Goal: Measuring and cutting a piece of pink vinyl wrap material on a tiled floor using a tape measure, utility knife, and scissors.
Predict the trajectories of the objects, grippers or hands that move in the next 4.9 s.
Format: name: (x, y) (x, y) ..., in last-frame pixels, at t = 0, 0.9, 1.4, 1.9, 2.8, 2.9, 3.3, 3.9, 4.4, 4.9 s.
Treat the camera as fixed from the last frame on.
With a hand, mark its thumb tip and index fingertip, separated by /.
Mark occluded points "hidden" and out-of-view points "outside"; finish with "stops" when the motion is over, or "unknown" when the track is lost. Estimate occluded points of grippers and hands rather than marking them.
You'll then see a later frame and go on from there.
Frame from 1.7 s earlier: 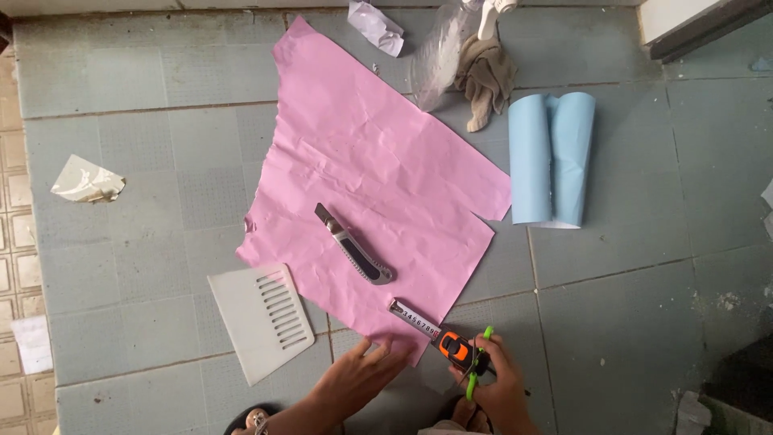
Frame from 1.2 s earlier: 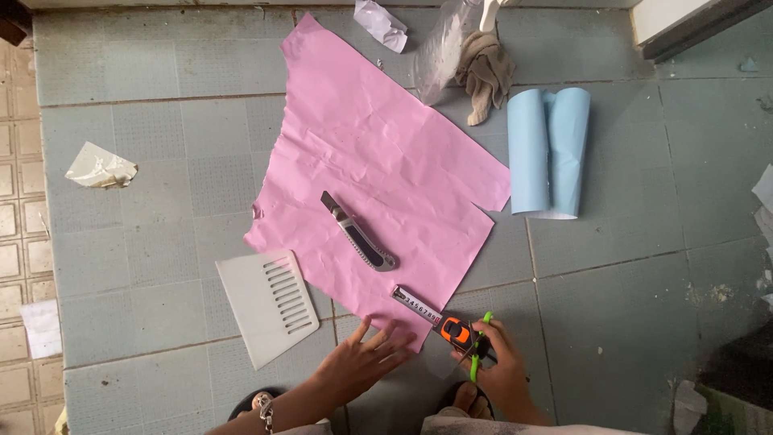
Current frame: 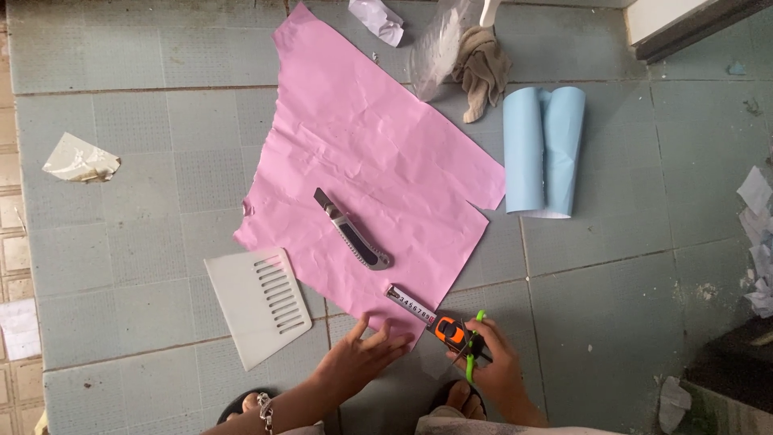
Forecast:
green-handled scissors: (473, 343) (474, 343) (473, 343) (476, 343) (483, 342) (486, 341) (496, 337) (420, 368) (360, 393) (495, 363)
left hand: (372, 364)/(409, 344) (379, 366)/(411, 344) (376, 367)/(410, 346) (374, 368)/(410, 346) (378, 369)/(412, 346) (379, 367)/(413, 345) (382, 368)/(415, 345) (381, 316)/(387, 307) (368, 305)/(389, 279) (361, 294)/(405, 281)
right hand: (449, 357)/(467, 326) (450, 359)/(467, 327) (450, 360)/(465, 327) (452, 358)/(468, 325) (457, 365)/(478, 321) (460, 365)/(481, 320) (470, 363)/(488, 317) outside/(665, 404) (340, 391)/(345, 375) (476, 343)/(491, 358)

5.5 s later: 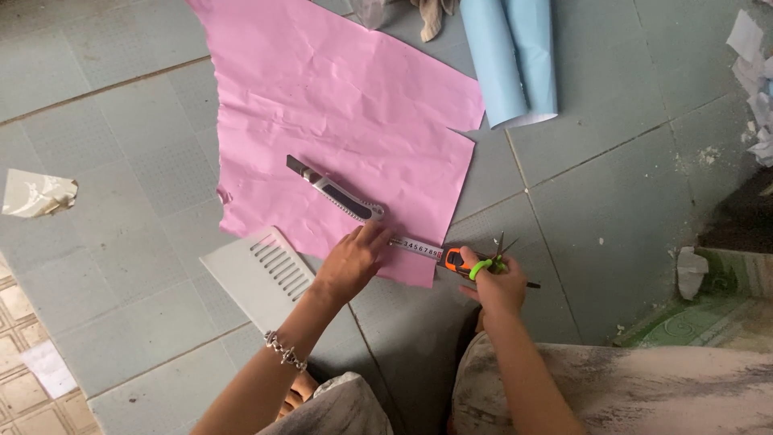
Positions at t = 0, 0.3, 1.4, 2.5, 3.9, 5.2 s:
orange and black tape measure: (460, 261) (458, 262) (452, 282) (454, 284) stops
green-handled scissors: (490, 261) (489, 261) (481, 280) (484, 284) (425, 315) (369, 323)
left hand: (378, 269)/(397, 232) (376, 266)/(394, 233) (377, 258)/(384, 248) (378, 266)/(384, 253) (364, 274)/(379, 241) (353, 272)/(355, 263)
right hand: (463, 252)/(491, 261) (463, 251)/(489, 261) (461, 276)/(480, 281) (456, 275)/(485, 284) (399, 316)/(426, 282) (351, 329)/(347, 321)

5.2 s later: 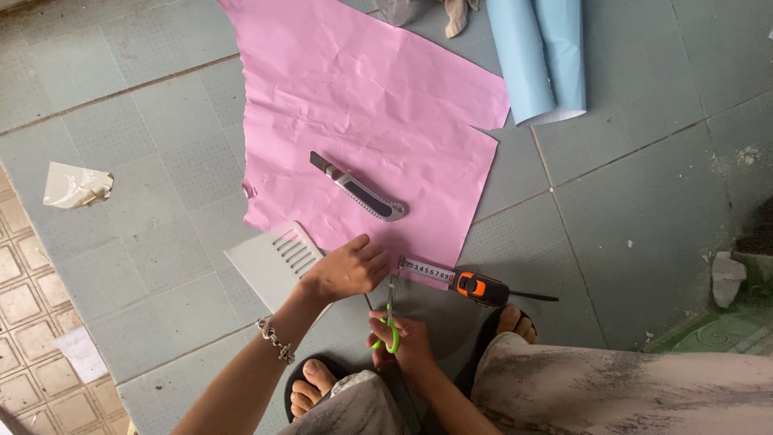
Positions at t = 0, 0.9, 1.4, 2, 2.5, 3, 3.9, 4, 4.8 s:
right hand: (373, 326)/(368, 318) (374, 321)/(370, 319) (373, 321)/(368, 321) (370, 323)/(369, 327) (369, 322)/(371, 325) (372, 321)/(369, 325) (373, 315)/(372, 321) (374, 317)/(371, 323) (379, 307)/(366, 313)

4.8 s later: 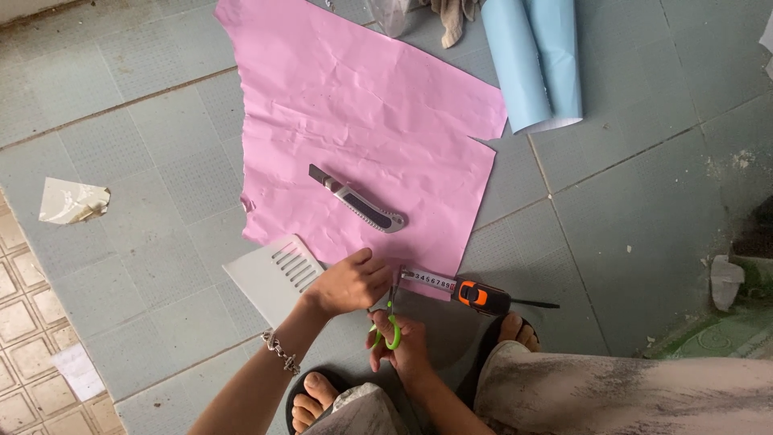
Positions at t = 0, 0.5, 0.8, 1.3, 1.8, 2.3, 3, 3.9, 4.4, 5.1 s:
orange and black tape measure: (481, 297) (481, 297) (481, 297) (481, 297) (481, 297) (481, 297) (481, 297) (481, 297) (477, 293) (536, 274)
green-handled scissors: (390, 313) (392, 318) (392, 318) (394, 316) (391, 317) (391, 316) (390, 321) (387, 350) (499, 282) (553, 269)
left hand: (377, 279)/(385, 273) (377, 278)/(381, 275) (377, 279)/(381, 276) (376, 282)/(384, 275) (378, 281)/(384, 275) (377, 281)/(383, 275) (374, 283)/(383, 276) (376, 282)/(386, 275) (384, 298)/(396, 273) (353, 223)/(364, 200)
right hand: (379, 316)/(366, 322) (378, 321)/(375, 333) (378, 322)/(369, 327) (383, 321)/(372, 323) (380, 325)/(373, 328) (380, 321)/(369, 323) (378, 327)/(371, 330) (373, 354)/(367, 350) (480, 268)/(506, 267) (532, 254)/(570, 269)

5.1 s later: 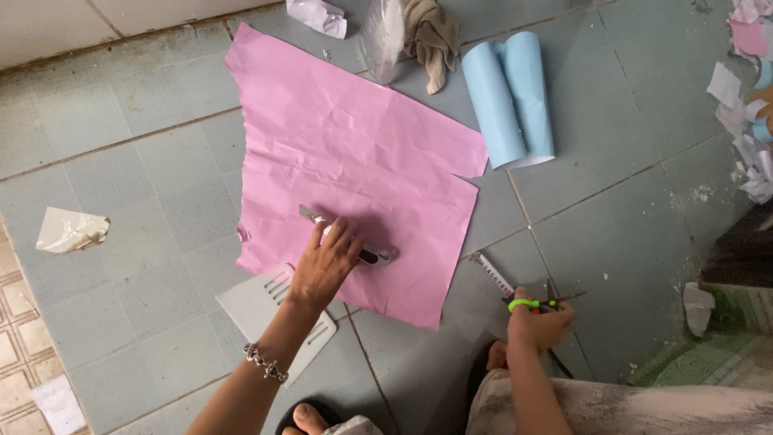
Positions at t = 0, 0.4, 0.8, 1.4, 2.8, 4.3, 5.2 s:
pink vinyl sheet: (353, 176) (353, 176) (353, 176) (350, 190) outside (290, 148) (281, 141)
green-handled scissors: (541, 303) (487, 301) (449, 279) (453, 263) (417, 224) (416, 254) (361, 273)
silver and black utility knife: (349, 239) (341, 229) (292, 209) (300, 210) hidden hidden hidden
white slotted plastic squeegee: (273, 317) (273, 317) (273, 317) (280, 331) hidden (214, 313) (208, 309)
left hand: (348, 258)/(359, 236) (346, 228)/(341, 228) (300, 246)/(289, 224) (295, 316)/(246, 276) (265, 26)/(187, 19) (274, 279)/(263, 243) (236, 264)/(232, 258)
right hand: (520, 288)/(558, 303) (479, 292)/(498, 292) (433, 281)/(455, 277) (434, 267)/(460, 257) (418, 204)/(402, 212) (391, 246)/(421, 241) (338, 270)/(354, 267)

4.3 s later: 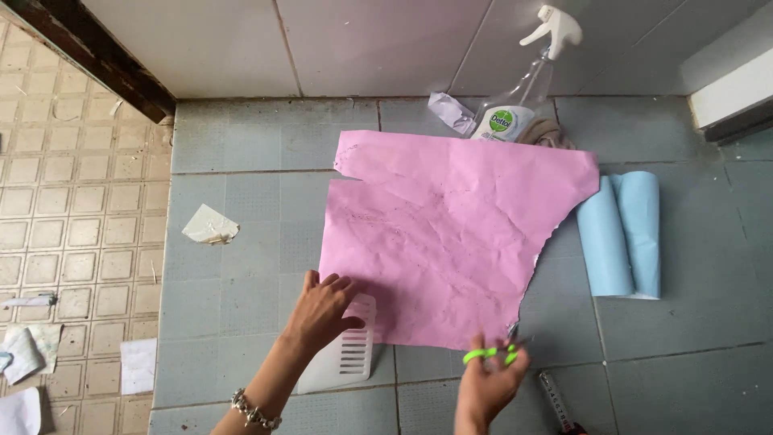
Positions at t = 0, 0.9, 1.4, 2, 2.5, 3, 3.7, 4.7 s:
green-handled scissors: (500, 353) (440, 349) (426, 342) (428, 349) (428, 348) (430, 346) (422, 346) (429, 337)
white slotted plastic squeegee: (341, 348) (339, 341) (344, 332) (346, 333) (326, 350) (349, 343) (348, 319) (364, 328)
left hand: (361, 323)/(365, 287) (336, 296)/(334, 289) (331, 290)/(327, 284) (331, 291)/(329, 284) (330, 295)/(329, 292) (370, 290)/(366, 288) (363, 332)/(323, 315) (389, 334)/(335, 303)
right hand: (478, 334)/(508, 340) (420, 338)/(434, 340) (404, 340)/(419, 333) (412, 338)/(421, 339) (406, 341)/(422, 338) (408, 346)/(426, 341) (398, 343)/(417, 336) (403, 339)/(425, 330)

